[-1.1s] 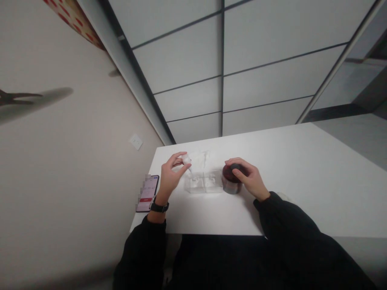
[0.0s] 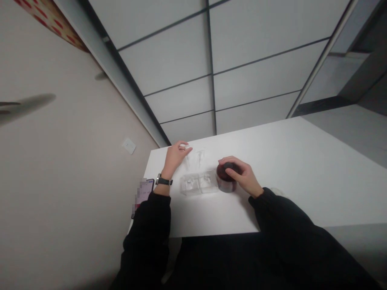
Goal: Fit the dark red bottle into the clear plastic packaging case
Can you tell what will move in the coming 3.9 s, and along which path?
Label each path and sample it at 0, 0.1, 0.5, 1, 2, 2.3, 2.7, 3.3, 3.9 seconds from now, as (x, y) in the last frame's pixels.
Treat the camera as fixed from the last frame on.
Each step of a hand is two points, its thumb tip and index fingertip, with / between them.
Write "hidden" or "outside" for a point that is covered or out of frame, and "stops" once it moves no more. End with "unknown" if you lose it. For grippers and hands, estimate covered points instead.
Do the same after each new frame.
dark red bottle: (226, 177) (226, 177) (226, 177) (227, 174) (225, 174) (225, 174) (223, 173) (223, 172) (246, 187)
small black bottle cap: (229, 167) (229, 167) (229, 167) (226, 165) (225, 147) (225, 146) (231, 160) (233, 163) (233, 163)
clear square plastic container: (190, 184) (190, 184) (190, 184) (190, 184) (190, 184) (190, 184) (190, 184) (188, 180) (202, 209)
white pump dispenser head: (184, 151) (187, 154) (193, 158) stops
left hand: (191, 149)/(188, 146) (194, 152)/(192, 150) (195, 151)/(195, 148) (225, 168)/(236, 159) (234, 150)/(233, 149) (229, 152)/(230, 151) (228, 160)/(237, 161) (195, 180)/(194, 163) (207, 222)/(195, 200)
right hand: (224, 169)/(220, 166) (223, 169)/(221, 164) (226, 166)/(224, 163) (220, 177)/(221, 161) (219, 176)/(220, 163) (219, 176)/(219, 162) (217, 176)/(218, 162) (217, 184)/(218, 160) (233, 200)/(243, 176)

